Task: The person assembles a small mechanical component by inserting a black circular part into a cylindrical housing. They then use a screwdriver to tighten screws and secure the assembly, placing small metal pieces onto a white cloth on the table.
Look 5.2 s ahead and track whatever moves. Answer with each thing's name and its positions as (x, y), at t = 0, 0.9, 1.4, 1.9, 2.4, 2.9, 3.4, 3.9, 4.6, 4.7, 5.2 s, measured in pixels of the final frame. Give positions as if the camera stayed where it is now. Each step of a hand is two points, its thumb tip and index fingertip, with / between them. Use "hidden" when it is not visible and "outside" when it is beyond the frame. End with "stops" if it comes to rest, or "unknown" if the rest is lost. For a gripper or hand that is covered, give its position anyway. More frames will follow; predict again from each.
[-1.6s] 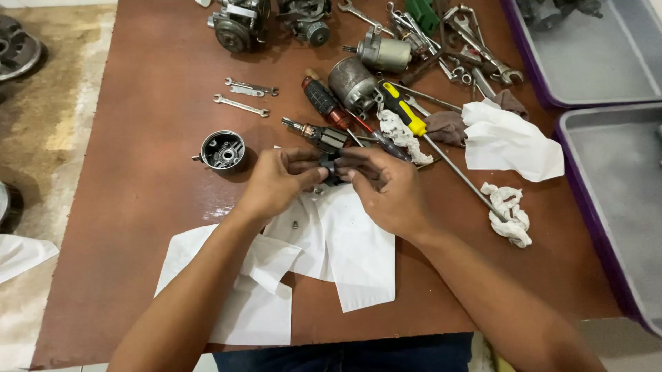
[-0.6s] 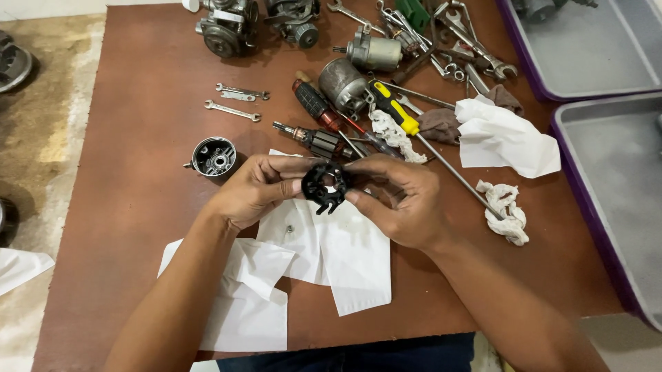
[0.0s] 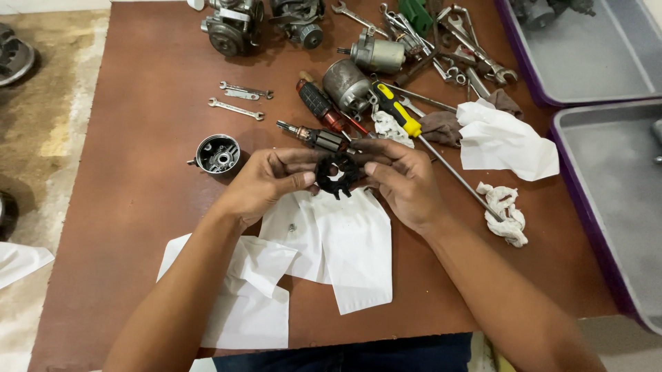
right hand: (364, 167)/(357, 141) (362, 165)/(349, 145) (349, 179)/(344, 158) (347, 181)/(340, 160) (359, 177)/(343, 155) (356, 178)/(349, 153) (351, 180)/(347, 155) (352, 179)/(349, 156) (356, 179)/(349, 158) (357, 177)/(348, 157) (342, 198)/(339, 160)

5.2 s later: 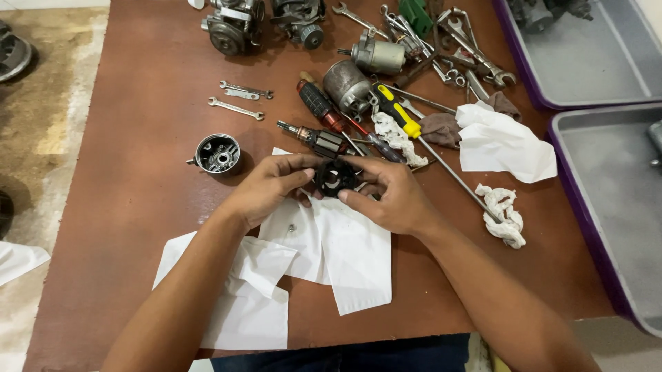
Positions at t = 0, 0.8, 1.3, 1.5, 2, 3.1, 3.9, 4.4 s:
left hand: (311, 175)/(323, 162) (312, 178)/(326, 166) (291, 154)/(303, 140) (307, 167)/(316, 153) (324, 192)/(329, 156) (330, 211)/(336, 171) (322, 205)/(324, 164) (324, 199)/(323, 157)
right hand: (344, 198)/(342, 160) (338, 205)/(340, 155) (339, 201)/(343, 155) (336, 208)/(341, 157) (335, 197)/(330, 172) (343, 194)/(338, 185) (358, 194)/(355, 182) (345, 201)/(348, 148)

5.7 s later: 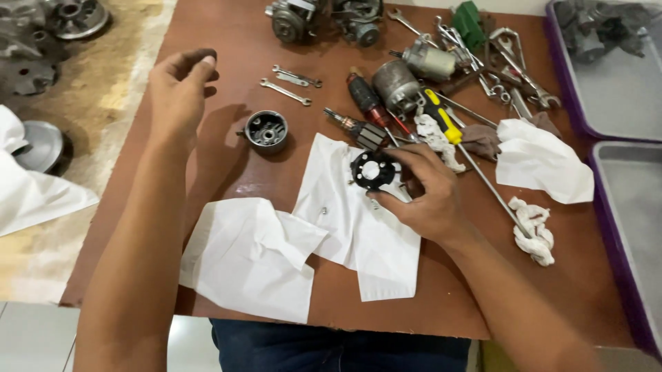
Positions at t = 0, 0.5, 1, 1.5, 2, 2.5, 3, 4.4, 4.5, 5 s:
black circular plastic brush holder: (372, 169) (362, 166) (347, 163) (336, 174) (336, 182) (337, 188) (338, 186) (329, 119) stops
cylindrical metal housing cap: (266, 131) (280, 139) (288, 148) (292, 145) (292, 147) (292, 147) (290, 146) (284, 147) stops
left hand: (208, 62)/(213, 55) (286, 132)/(293, 117) (301, 161)/(307, 126) (295, 142)/(310, 121) (294, 141)/(309, 123) (289, 136)/(308, 122) (286, 134)/(307, 123) (278, 132)/(302, 118) (272, 124)/(302, 121) (268, 118)/(303, 121)
right hand: (374, 195)/(387, 152) (365, 181)/(375, 143) (347, 178)/(358, 142) (335, 191)/(345, 155) (356, 190)/(344, 165) (344, 206)/(338, 159) (338, 204)/(338, 167) (342, 133)/(333, 110) (348, 126)/(336, 110) (356, 110)/(326, 116)

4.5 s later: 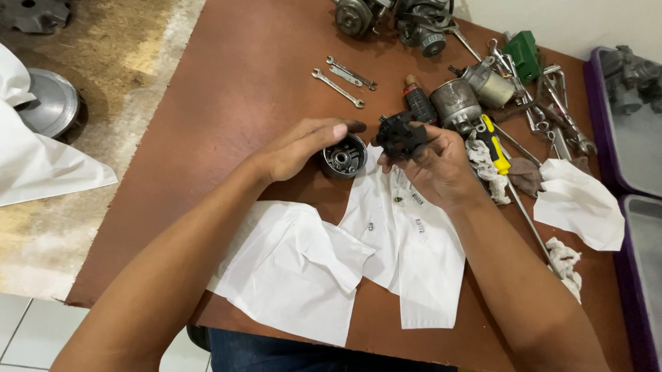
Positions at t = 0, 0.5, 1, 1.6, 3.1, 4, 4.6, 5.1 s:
black circular plastic brush holder: (399, 137) (404, 140) (412, 138) (378, 147) (349, 154) (344, 160) (342, 162) (342, 165)
left hand: (343, 132)/(362, 132) (338, 125)/(363, 132) (337, 126)/(363, 132) (341, 124)/(366, 136) (341, 126)/(356, 129) (338, 135)/(360, 129) (346, 166)/(351, 133) (342, 185)/(348, 134)
right hand: (419, 149)/(402, 128) (438, 137)/(399, 135) (446, 137)/(413, 134) (363, 182)/(378, 129) (350, 168)/(361, 131) (347, 168)/(353, 136) (361, 159)/(361, 139) (361, 162)/(359, 150)

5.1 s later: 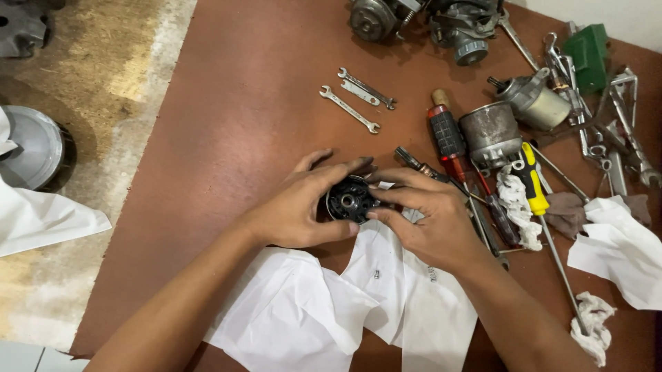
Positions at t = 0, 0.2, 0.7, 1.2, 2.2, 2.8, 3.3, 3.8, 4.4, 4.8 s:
left hand: (347, 235)/(359, 168) (342, 229)/(360, 166) (336, 224)/(364, 166) (335, 223)/(363, 166) (332, 214)/(362, 166) (322, 209)/(362, 168) (329, 220)/(364, 171) (336, 190)/(355, 166) stops
right hand: (370, 210)/(369, 195) (373, 207)/(368, 194) (373, 209)/(368, 189) (368, 202)/(367, 188) (370, 196)/(369, 192) (398, 192)/(387, 180) (437, 202)/(429, 179) (398, 224)/(375, 204) (399, 230)/(370, 214) (405, 238)/(374, 223)

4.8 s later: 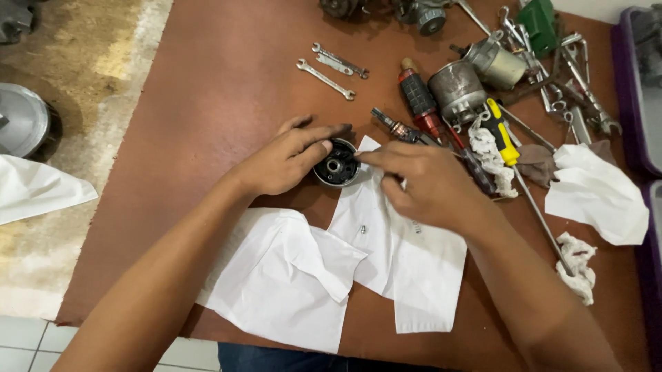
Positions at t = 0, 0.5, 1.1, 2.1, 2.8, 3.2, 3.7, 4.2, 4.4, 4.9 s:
black circular plastic brush holder: (336, 163) (336, 163) (336, 163) (336, 163) (338, 161) (350, 166) (353, 168) (349, 156) (343, 148) (341, 142)
cylindrical metal housing cap: (336, 163) (336, 159) (335, 159) (338, 156) (338, 161) (349, 166) (352, 163) (348, 153) (343, 148) (341, 142)
small metal coil spring: (415, 190) (415, 190) (414, 194) (418, 191) (411, 187) (409, 190) (413, 195) (399, 181) (411, 184) (409, 187)
left hand: (325, 144)/(346, 131) (327, 138)/(344, 131) (321, 141)/(339, 134) (324, 140)/(345, 129) (314, 194)/(342, 136) (338, 199)/(355, 142) (360, 165)/(353, 141) (354, 153)/(346, 130) (349, 161)/(335, 122) (344, 170)/(329, 122)
right hand: (391, 174)/(361, 164) (427, 163)/(411, 155) (428, 202)/(421, 196) (427, 197)/(419, 186) (419, 188)/(413, 183) (419, 191)/(409, 187) (423, 199)/(414, 193) (409, 182)/(406, 177) (419, 187)/(415, 183) (413, 191)/(410, 185)

